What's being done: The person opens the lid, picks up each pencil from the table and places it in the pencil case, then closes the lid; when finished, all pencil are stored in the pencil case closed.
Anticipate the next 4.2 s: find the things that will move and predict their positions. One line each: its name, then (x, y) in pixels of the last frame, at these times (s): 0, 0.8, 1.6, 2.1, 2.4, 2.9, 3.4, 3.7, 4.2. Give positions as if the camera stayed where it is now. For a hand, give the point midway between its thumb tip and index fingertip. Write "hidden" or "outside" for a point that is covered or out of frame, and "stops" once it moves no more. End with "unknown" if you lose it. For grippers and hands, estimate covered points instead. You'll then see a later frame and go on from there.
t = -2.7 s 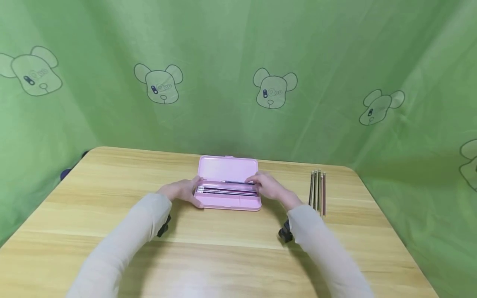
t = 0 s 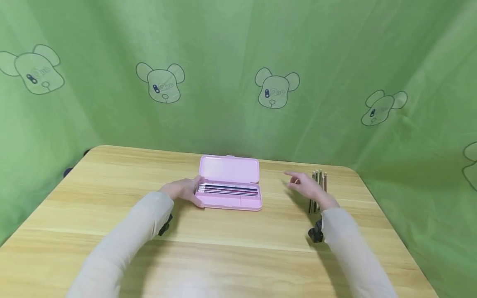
red pencil: (326, 189) (326, 189) (325, 196) (322, 196) (322, 196) (313, 187) (287, 178) (276, 179) (250, 182)
right hand: (297, 178) (331, 186) (334, 192) (333, 195) (332, 195) (322, 186) (303, 183) (294, 183) (271, 184)

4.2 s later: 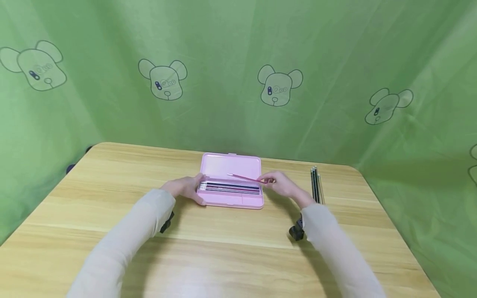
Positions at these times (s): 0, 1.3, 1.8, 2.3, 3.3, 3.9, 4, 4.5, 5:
red pencil: (252, 180) (228, 190) stops
yellow pencil: (322, 195) (322, 195) (322, 195) (322, 195) (322, 195) (322, 195) (322, 195) (328, 201) (332, 201)
right hand: (273, 182) (248, 190) (250, 186) (263, 184) (305, 182) (322, 188) (325, 190) (330, 195) (335, 198)

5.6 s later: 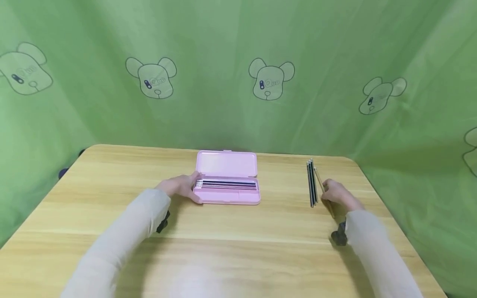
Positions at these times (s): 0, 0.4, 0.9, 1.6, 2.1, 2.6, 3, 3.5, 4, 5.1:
yellow pencil: (323, 191) (323, 183) (291, 173) (243, 179) (222, 183) (222, 184) (224, 186) stops
right hand: (334, 191) (334, 188) (308, 178) (263, 181) (247, 181) (241, 182) (243, 183) (253, 177) (295, 169) (323, 182)

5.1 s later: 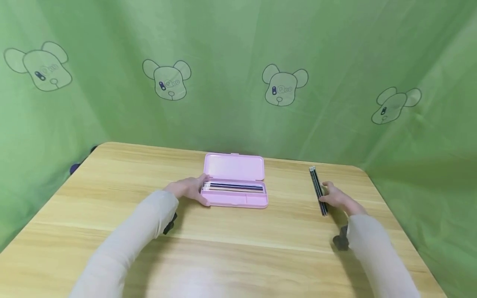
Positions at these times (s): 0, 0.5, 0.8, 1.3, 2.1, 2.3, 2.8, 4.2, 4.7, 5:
dark pencil: (320, 190) (322, 188) (320, 181) (284, 172) (235, 182) (233, 184) (232, 186) stops
right hand: (332, 190) (333, 191) (331, 186) (306, 182) (265, 186) (258, 186) (254, 187) (291, 183) (321, 186) (327, 189)

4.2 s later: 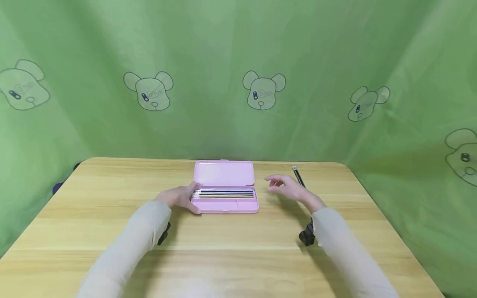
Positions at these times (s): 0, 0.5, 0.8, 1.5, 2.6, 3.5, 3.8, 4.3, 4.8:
dark pencil: (300, 179) (300, 179) (300, 179) (303, 188) (289, 178) (225, 189) (221, 189) (221, 191) (224, 192)
right hand: (279, 184) (307, 184) (314, 186) (316, 191) (306, 185) (255, 190) (245, 189) stops

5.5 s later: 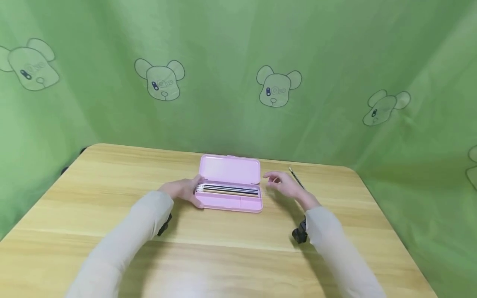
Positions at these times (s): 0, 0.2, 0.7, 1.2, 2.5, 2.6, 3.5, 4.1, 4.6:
dark pencil: (299, 181) (299, 181) (306, 190) (304, 191) (228, 182) (225, 182) (231, 184) stops
right hand: (277, 180) (289, 183) (309, 189) (315, 194) (252, 183) (251, 183) (252, 179) (275, 166) (280, 160)

